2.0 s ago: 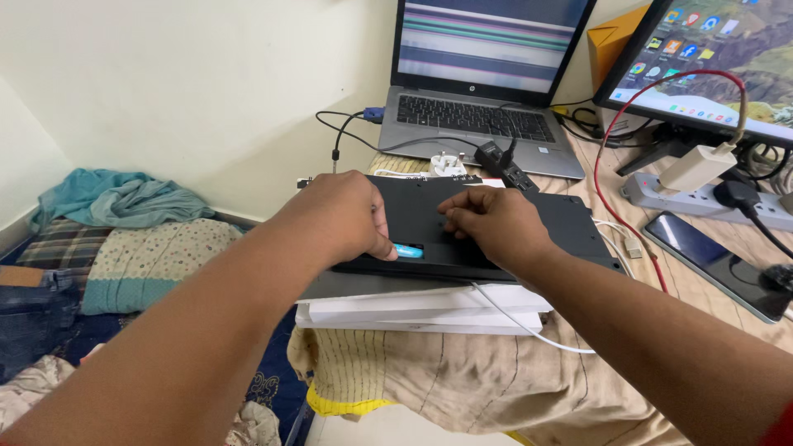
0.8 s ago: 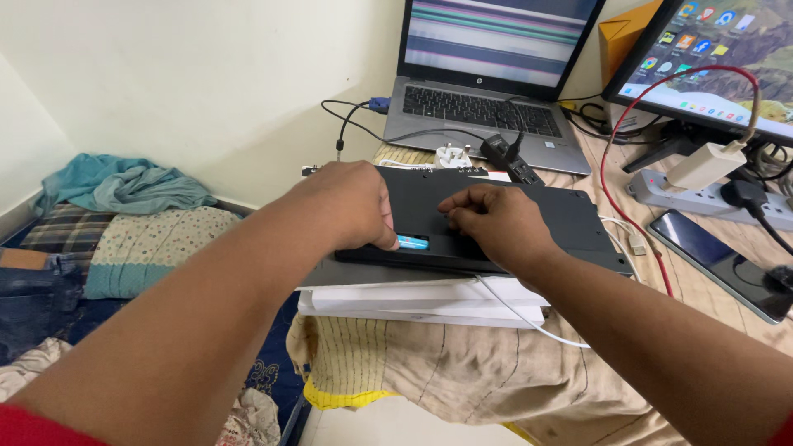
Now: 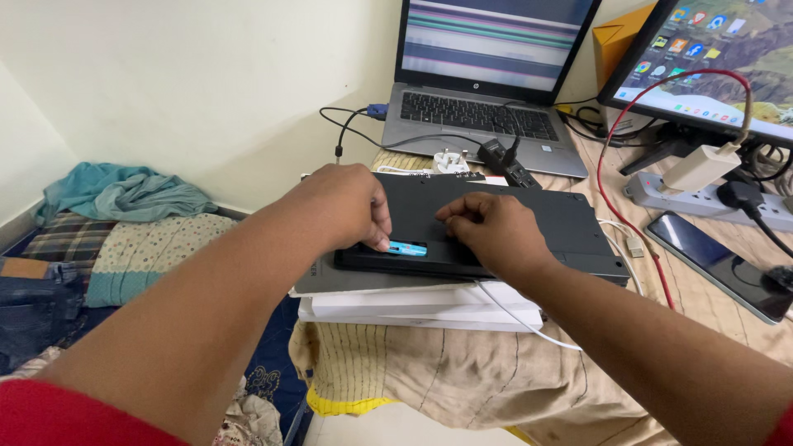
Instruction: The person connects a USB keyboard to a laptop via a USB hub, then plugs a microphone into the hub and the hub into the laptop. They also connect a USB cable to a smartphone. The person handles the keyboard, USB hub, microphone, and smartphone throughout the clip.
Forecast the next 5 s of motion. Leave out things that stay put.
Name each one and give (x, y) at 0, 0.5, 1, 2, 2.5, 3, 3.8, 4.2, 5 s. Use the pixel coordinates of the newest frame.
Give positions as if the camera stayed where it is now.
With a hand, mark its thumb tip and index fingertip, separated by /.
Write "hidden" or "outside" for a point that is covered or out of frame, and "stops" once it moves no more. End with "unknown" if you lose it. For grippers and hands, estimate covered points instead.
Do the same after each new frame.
black battery cover: hidden hidden hidden (387, 186) (395, 184) (406, 191) (400, 242) (400, 242) (400, 248)
left hand: (381, 254)/(383, 236) (378, 257)/(384, 240) (385, 261)/(388, 248) (389, 160)/(398, 154) (386, 164)/(384, 164) (403, 192)/(400, 190) (386, 234)/(383, 226) (384, 238)/(383, 234) (379, 255)/(382, 238)
right hand: (453, 222)/(443, 217) (447, 227)/(438, 221) (448, 229)/(436, 222) (404, 201)/(404, 160) (410, 197)/(410, 167) (411, 199)/(412, 171) (419, 240)/(430, 240) (417, 240)/(426, 236) (417, 252)/(417, 236)

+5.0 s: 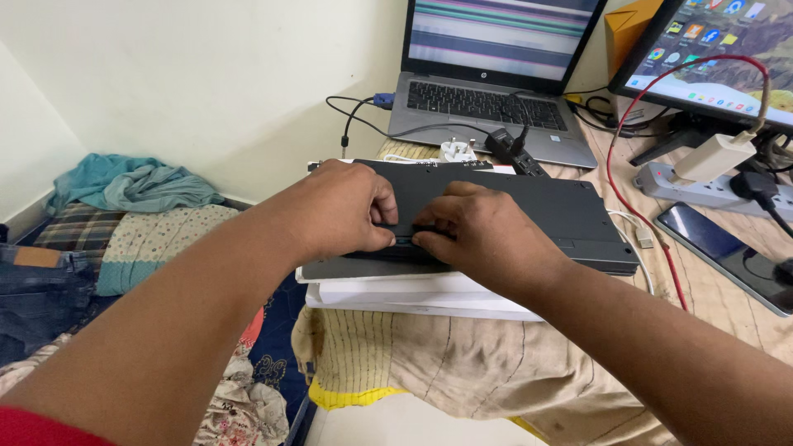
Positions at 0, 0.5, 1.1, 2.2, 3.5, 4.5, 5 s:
black compact keyboard: (483, 221) (483, 219) (482, 218) (478, 219) (480, 220) (495, 190) (468, 193)
left hand: (384, 245)/(386, 228) (382, 243)/(383, 229) (381, 246)/(379, 230) (379, 243)/(378, 231) (387, 272)/(388, 231) (397, 81)/(385, 99) (330, 133)/(356, 142)
right hand: (422, 242)/(422, 225) (419, 245)/(418, 224) (411, 247)/(422, 232) (411, 247)/(414, 239) (416, 266)/(418, 229) (650, 42)/(661, 45) (639, 145)/(602, 166)

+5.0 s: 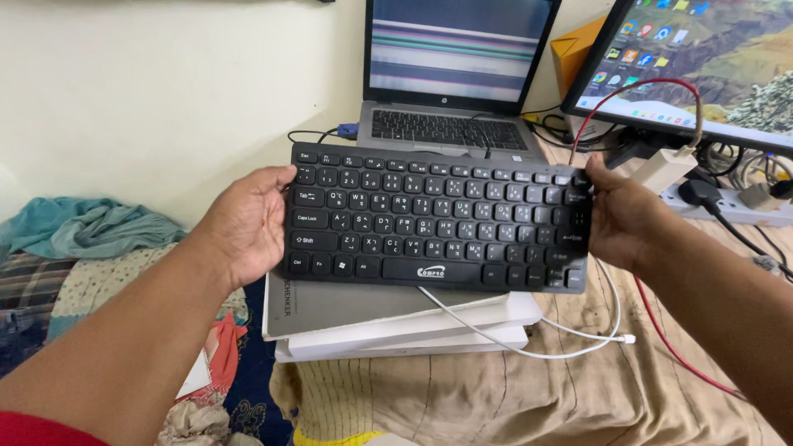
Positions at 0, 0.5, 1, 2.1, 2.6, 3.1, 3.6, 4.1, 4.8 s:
black compact keyboard: (437, 218) (438, 218) (434, 218) (424, 257) (390, 268) (407, 272) (409, 273) (409, 272) (399, 262)
left hand: (295, 169)/(323, 175) (308, 204)/(323, 194) (307, 229)/(322, 200) (303, 194)/(274, 236) (279, 199)/(264, 231) (292, 201)/(284, 227) (293, 202)/(286, 229) (290, 202)/(286, 228) (285, 207)/(283, 231)
right hand: (596, 158)/(564, 180) (599, 147)/(552, 167) (627, 143)/(557, 166) (538, 187)/(528, 211) (499, 182)/(490, 181) (478, 178)/(481, 189) (479, 183)/(479, 187) (481, 179)/(479, 183) (508, 202)/(507, 226)

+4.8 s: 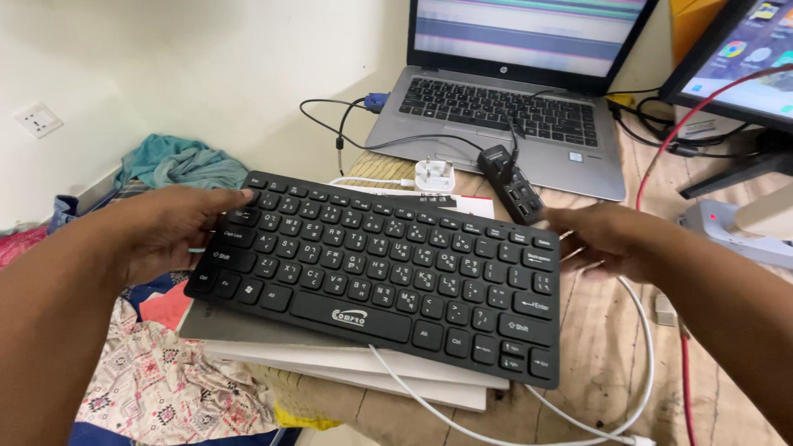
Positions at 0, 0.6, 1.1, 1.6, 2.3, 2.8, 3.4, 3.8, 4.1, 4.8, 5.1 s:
black compact keyboard: (382, 273) (437, 203) (447, 206) (441, 208) (435, 217) (433, 219) (433, 216) (427, 221) (429, 225) (408, 253) (402, 272)
left hand: (250, 198)/(254, 221) (275, 181)/(297, 173) (295, 199)/(308, 170) (289, 206)/(301, 174) (290, 208)/(302, 178) (290, 209)/(301, 180) (283, 211)/(299, 181) (276, 209)/(292, 188) (274, 184)/(287, 187) (279, 118)/(279, 126) (358, 103)/(362, 112)
right hand: (550, 215)/(544, 245) (630, 155)/(604, 160) (669, 152)/(634, 163) (666, 153)/(638, 163) (657, 163)/(635, 172) (650, 169)/(630, 175) (643, 164)/(619, 163) (632, 173)/(606, 175) (627, 169)/(602, 183) (594, 191)/(566, 205) (585, 193)/(564, 213)

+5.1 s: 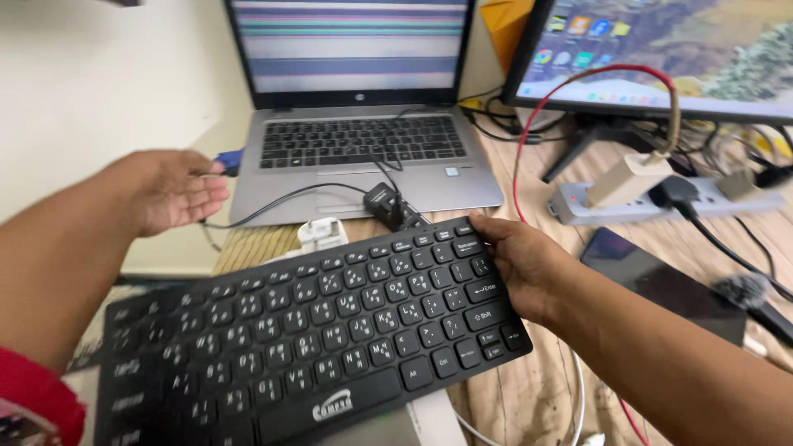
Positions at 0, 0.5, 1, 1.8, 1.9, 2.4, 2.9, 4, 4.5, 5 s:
black compact keyboard: (322, 341) (328, 317) (345, 309) stops
left hand: (215, 165)/(224, 173) (231, 167)/(240, 171) (228, 162)/(234, 168) (226, 161)/(231, 167) (225, 161)/(230, 167) (225, 162)/(230, 166) (219, 164)/(224, 169) (217, 163)/(221, 162) (209, 174)/(212, 177) (219, 160)/(220, 166)
right hand: (473, 214)/(461, 237) (473, 204)/(450, 225) (481, 187)/(478, 197) (520, 200)/(506, 214) (520, 199)/(508, 211) (517, 197)/(508, 208) (419, 195)/(421, 199) (447, 204)/(467, 200) (449, 206)/(473, 201) (449, 206)/(474, 202)

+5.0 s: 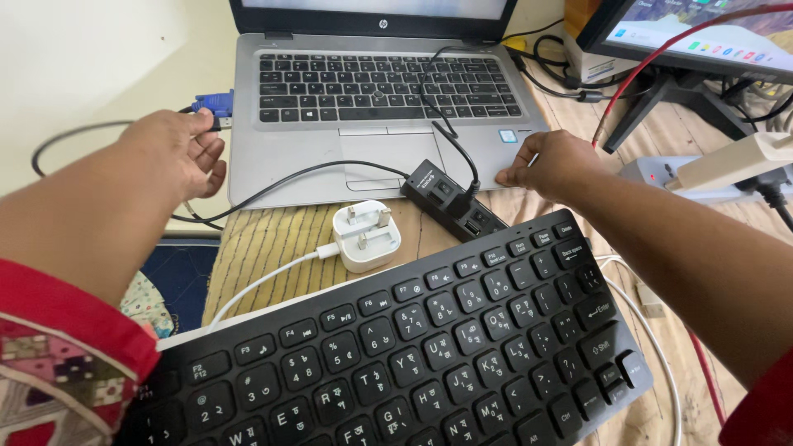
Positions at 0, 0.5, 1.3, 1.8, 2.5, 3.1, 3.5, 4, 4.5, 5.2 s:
short white USB splitter cable: (623, 265) (623, 265) (623, 265) (623, 265) (623, 265) (602, 270) (709, 231) outside outside outside
left hand: (203, 117)/(205, 124) (212, 121)/(218, 128) (222, 121)/(220, 126) (224, 122)/(222, 125) (367, 85)/(365, 80) (505, 99)/(518, 88) (599, 175)/(601, 178) (548, 237)/(546, 225) (704, 282)/(685, 274) (754, 195)/(741, 195)
right hand: (496, 185)/(526, 180) (497, 185)/(525, 180) (496, 185)/(523, 180) (498, 187)/(522, 182) (612, 217)/(606, 214) (590, 271)/(586, 246) (676, 202)/(677, 195) outside (729, 283)/(710, 282) outside

